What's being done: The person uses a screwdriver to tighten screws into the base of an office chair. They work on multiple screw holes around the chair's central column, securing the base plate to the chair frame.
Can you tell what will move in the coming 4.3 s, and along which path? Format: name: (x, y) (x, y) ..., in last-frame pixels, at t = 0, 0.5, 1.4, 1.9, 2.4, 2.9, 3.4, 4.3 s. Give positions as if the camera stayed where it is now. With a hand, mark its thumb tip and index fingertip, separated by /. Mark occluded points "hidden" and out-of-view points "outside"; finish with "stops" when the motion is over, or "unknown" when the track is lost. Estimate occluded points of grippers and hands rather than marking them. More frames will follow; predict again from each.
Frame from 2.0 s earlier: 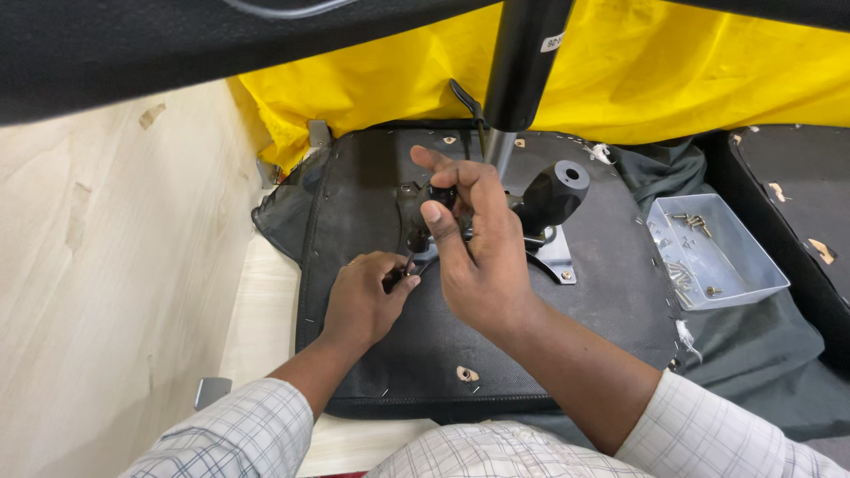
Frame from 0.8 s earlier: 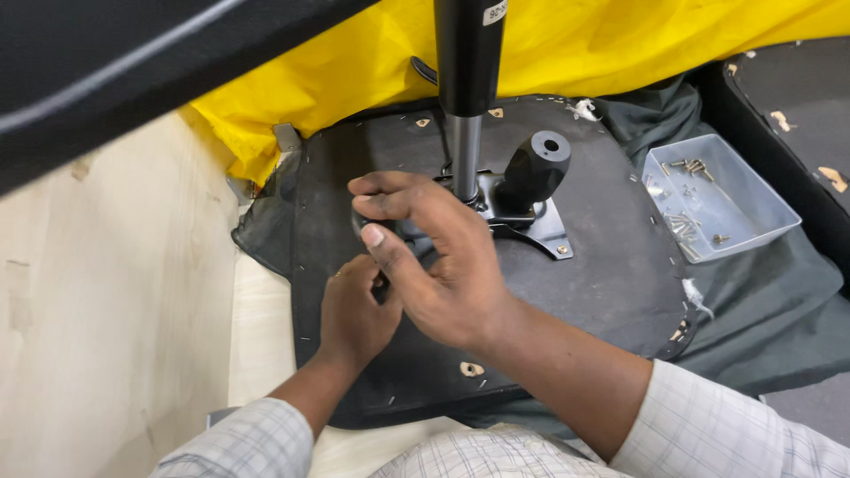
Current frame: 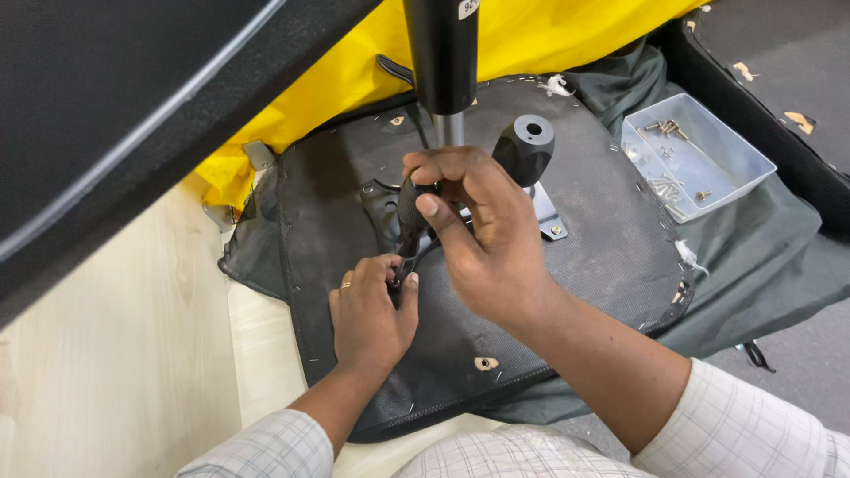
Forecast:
black-handled screwdriver: (412, 223) (399, 223) (393, 217) (395, 213) (399, 205) (387, 205) (390, 206) (375, 197)
left hand: (414, 280)/(400, 266) (409, 270)/(405, 276) (407, 272)/(404, 272) (410, 279)/(403, 271) (408, 272)/(403, 273) (411, 267)/(408, 272) (408, 271)/(406, 270) (402, 268)/(400, 263)
right hand: (422, 201)/(422, 179) (383, 213)/(402, 185) (379, 194)/(399, 181) (394, 218)/(412, 187) (405, 185)/(417, 161) (395, 184)/(384, 164) (395, 186)/(380, 176) (397, 183)/(364, 154)

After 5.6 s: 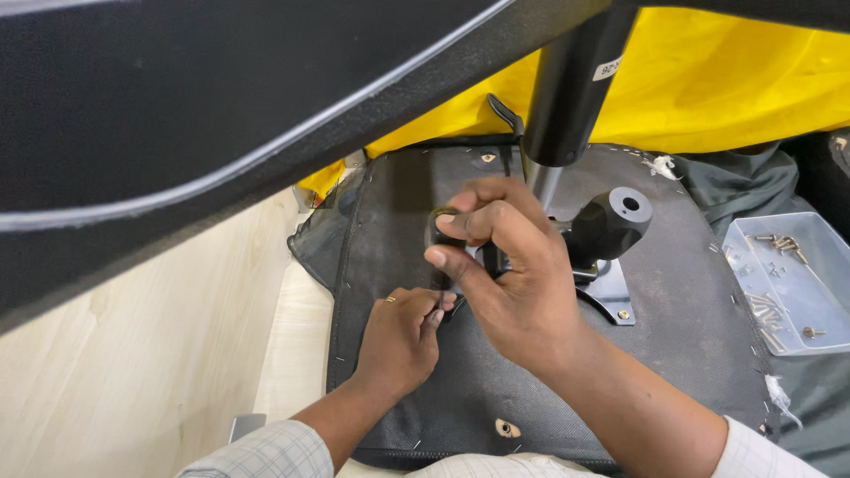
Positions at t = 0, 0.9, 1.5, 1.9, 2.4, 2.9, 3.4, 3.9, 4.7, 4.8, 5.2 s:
black-handled screwdriver: (442, 244) (453, 260) (456, 256) (458, 258) (446, 255) (454, 255) (458, 264) (450, 259) (441, 259) (445, 261) (441, 252)
left hand: (438, 311)/(449, 304) (450, 312)/(433, 314) (458, 319)/(441, 314) (449, 312)/(445, 311) (452, 311)/(449, 307) (461, 319)/(437, 311) (456, 316)/(441, 312) (452, 315)/(436, 314) (447, 314)/(435, 311) (453, 315)/(433, 312) (447, 307)/(436, 309)
right hand: (437, 253)/(462, 244) (450, 241)/(472, 219) (468, 233)/(467, 212) (452, 241)/(472, 204) (466, 242)/(453, 222) (483, 236)/(466, 224) (464, 239)/(472, 229) (461, 245)/(464, 229) (426, 268)/(461, 243) (415, 279)/(456, 253) (455, 256)/(446, 225)

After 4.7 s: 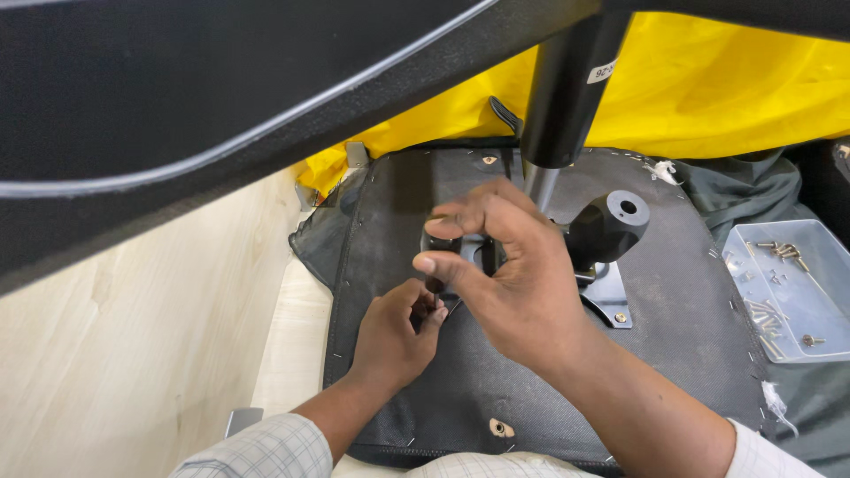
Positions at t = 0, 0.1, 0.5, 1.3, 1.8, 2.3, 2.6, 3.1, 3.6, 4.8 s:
black-handled screwdriver: (438, 255) (442, 257) (438, 248) (433, 264) (424, 267) (426, 268) (435, 263) (451, 262) (438, 266) (443, 249)
right hand: (423, 263)/(458, 240) (412, 274)/(454, 249) (452, 252)/(444, 221) (423, 268)/(423, 238) (419, 269)/(420, 245) (424, 272)/(427, 260) (435, 254)/(443, 245) (411, 292)/(459, 252) (402, 284)/(439, 255) (454, 237)/(438, 216)

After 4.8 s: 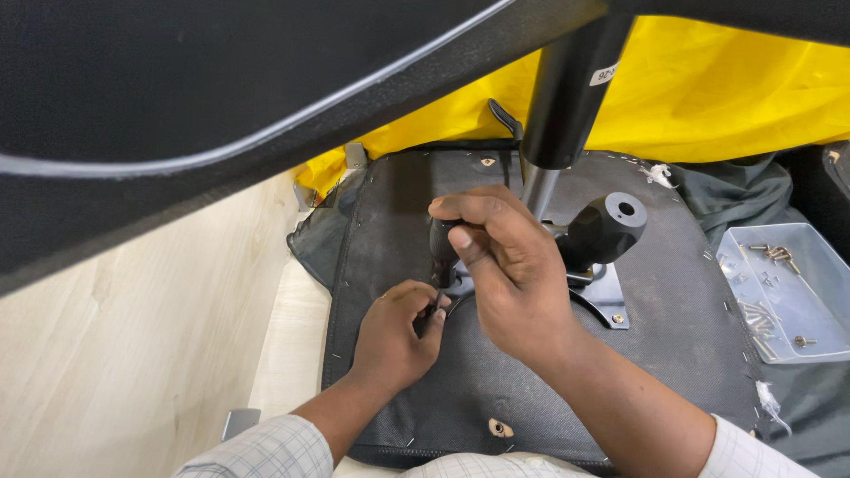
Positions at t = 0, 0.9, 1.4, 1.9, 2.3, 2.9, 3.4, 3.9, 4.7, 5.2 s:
black-handled screwdriver: (442, 248) (453, 247) (444, 251) (446, 257) (449, 257) (451, 261) (454, 252) (458, 269) (473, 274) (460, 278)
left hand: (440, 313)/(440, 307) (449, 312)/(438, 304) (454, 317)/(427, 316) (451, 317)/(426, 320) (449, 312)/(425, 315) (450, 313)/(429, 317) stops
right hand: (453, 236)/(438, 216) (461, 230)/(449, 195) (454, 244)/(439, 206) (448, 241)/(451, 217) (445, 244)/(457, 213) (443, 247)/(464, 217) (470, 239)/(464, 205) (466, 247)/(473, 229) (487, 261)/(493, 228) (476, 264)/(467, 226)

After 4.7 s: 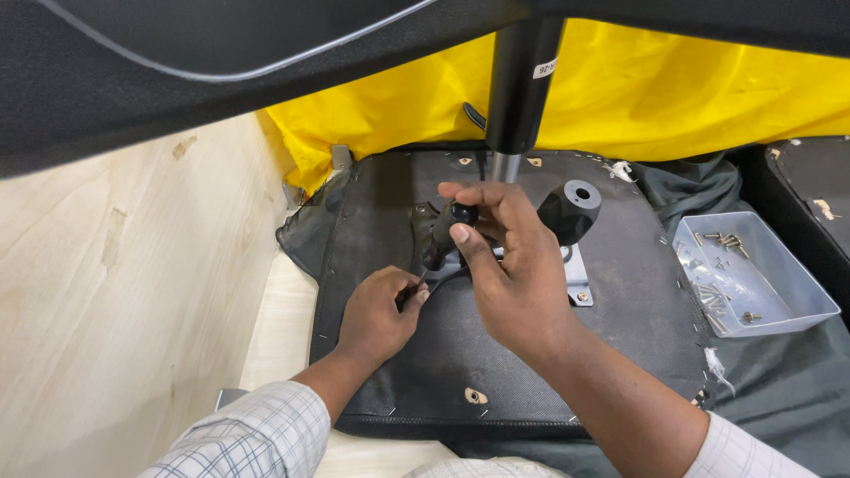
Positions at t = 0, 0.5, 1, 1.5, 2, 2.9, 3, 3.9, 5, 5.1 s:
black-handled screwdriver: (442, 239) (431, 243) (438, 252) (433, 248) (424, 244) (420, 233) (419, 228) (416, 233) (420, 238) (417, 230)
right hand: (454, 227)/(458, 199) (445, 230)/(436, 198) (441, 231)/(450, 208) (435, 227)/(447, 206) (417, 228)/(432, 194) (426, 211)/(430, 175) (431, 204)/(435, 172) (408, 222)/(422, 184) (415, 223)/(431, 187) (421, 214)/(425, 182)

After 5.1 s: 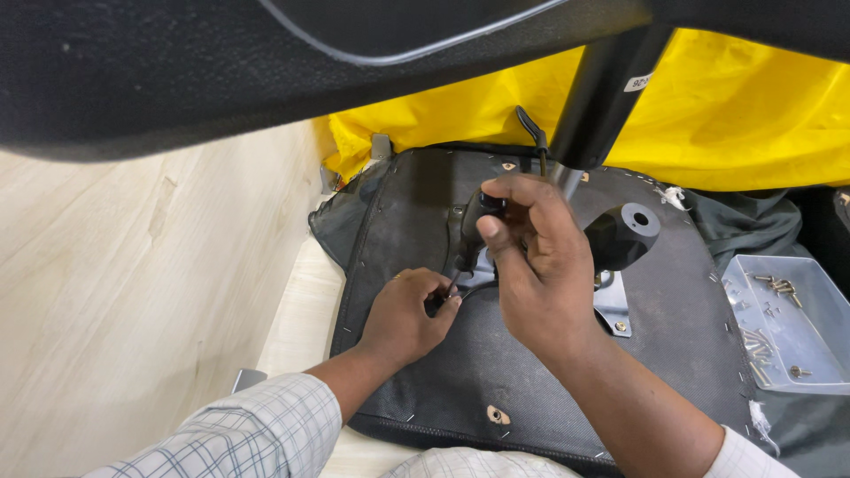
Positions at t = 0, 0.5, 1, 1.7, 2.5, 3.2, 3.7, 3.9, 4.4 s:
black-handled screwdriver: (470, 239) (470, 233) (456, 232) (455, 236) (454, 238) (462, 229) (447, 232) (449, 244) (442, 233)
right hand: (477, 223)/(487, 189) (498, 224)/(484, 204) (474, 218)/(457, 194) (455, 211)/(453, 180) (440, 216)/(461, 192) (474, 199)/(461, 179) (456, 216)/(446, 188) (434, 233)/(444, 207) (446, 211)/(443, 189)

